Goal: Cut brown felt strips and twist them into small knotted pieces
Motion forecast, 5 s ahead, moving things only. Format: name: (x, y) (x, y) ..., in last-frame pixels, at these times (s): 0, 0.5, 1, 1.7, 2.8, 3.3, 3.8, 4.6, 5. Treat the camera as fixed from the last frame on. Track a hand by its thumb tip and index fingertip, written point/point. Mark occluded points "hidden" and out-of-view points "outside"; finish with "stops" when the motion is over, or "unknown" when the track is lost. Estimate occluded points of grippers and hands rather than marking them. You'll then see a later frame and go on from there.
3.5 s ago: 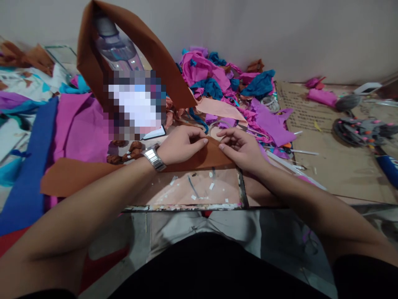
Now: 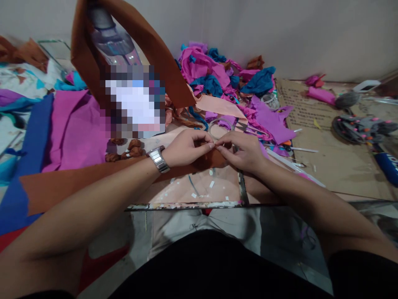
brown felt strip: (115, 169) (116, 169) (115, 169) (108, 172) (105, 174) (108, 175) (112, 173) stops

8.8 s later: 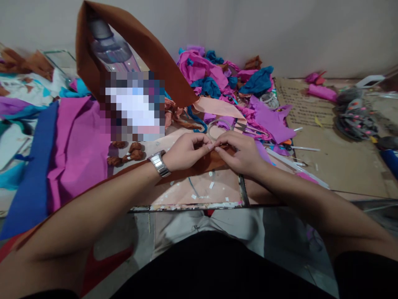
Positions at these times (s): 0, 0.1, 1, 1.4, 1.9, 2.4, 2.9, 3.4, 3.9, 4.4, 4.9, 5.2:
left hand: (217, 146)/(211, 151) (217, 146)/(211, 151) (215, 149)/(212, 152) (216, 149)/(212, 153) (216, 149)/(212, 153) (216, 150)/(211, 154) (213, 146)/(209, 149) (213, 150)/(211, 151) (211, 147)/(210, 150) (214, 150)/(212, 153) (213, 151)/(208, 157) (203, 149)/(210, 151)
right hand: (218, 149)/(215, 149) (218, 149)/(215, 149) (217, 149)/(216, 151) (216, 148)/(217, 153) (217, 149)/(218, 153) (215, 149)/(215, 154) (217, 139)/(215, 147) (213, 145)/(215, 151) (216, 142)/(218, 147) (214, 149)/(216, 148) (216, 149)/(214, 148) (218, 149)/(214, 149)

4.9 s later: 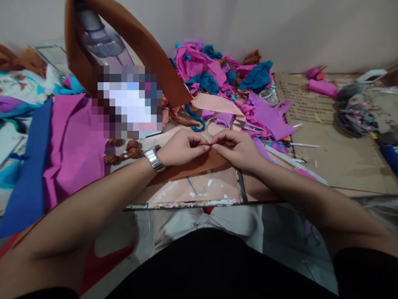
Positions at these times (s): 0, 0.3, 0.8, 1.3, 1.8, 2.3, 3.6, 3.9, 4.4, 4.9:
brown felt strip: (114, 173) (114, 172) (115, 171) (117, 169) (119, 168) (117, 170) (120, 167) stops
left hand: (211, 148)/(206, 154) (200, 146)/(208, 149) (209, 146)/(207, 152) (211, 145)/(207, 151) (212, 148)/(209, 151) (212, 148)/(210, 150) (209, 143)/(207, 147) (208, 144)/(205, 147) (202, 143)/(203, 142) (205, 146)/(201, 150)

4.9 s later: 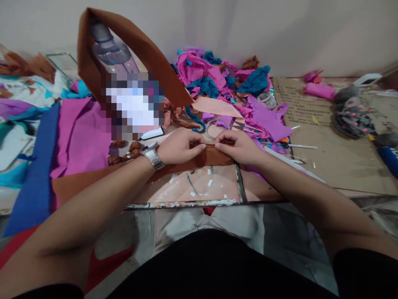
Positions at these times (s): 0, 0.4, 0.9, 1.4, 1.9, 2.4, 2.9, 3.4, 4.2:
brown felt strip: (126, 167) (126, 167) (126, 168) (128, 170) (128, 169) (127, 170) (129, 173) (140, 173) (130, 171)
left hand: (205, 147)/(202, 151) (208, 151)/(204, 156) (208, 153)/(208, 156) (198, 150)/(206, 153) (197, 151)/(206, 154) (205, 154)/(204, 159) (205, 154)/(202, 157) (190, 145)/(199, 149) (205, 149)/(202, 153)
right hand: (216, 145)/(217, 147) (214, 150)/(212, 152) (213, 150)/(211, 151) (215, 148)/(211, 149) (215, 148)/(211, 149) (212, 152)/(209, 152) (214, 150)/(211, 151) (218, 146)/(212, 147) (214, 149)/(212, 150)

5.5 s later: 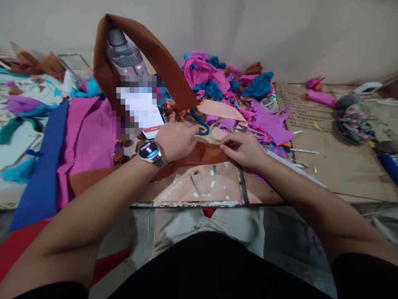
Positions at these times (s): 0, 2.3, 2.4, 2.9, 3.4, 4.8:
brown felt strip: (149, 168) (149, 147) (154, 148) (155, 149) (152, 148) (147, 148)

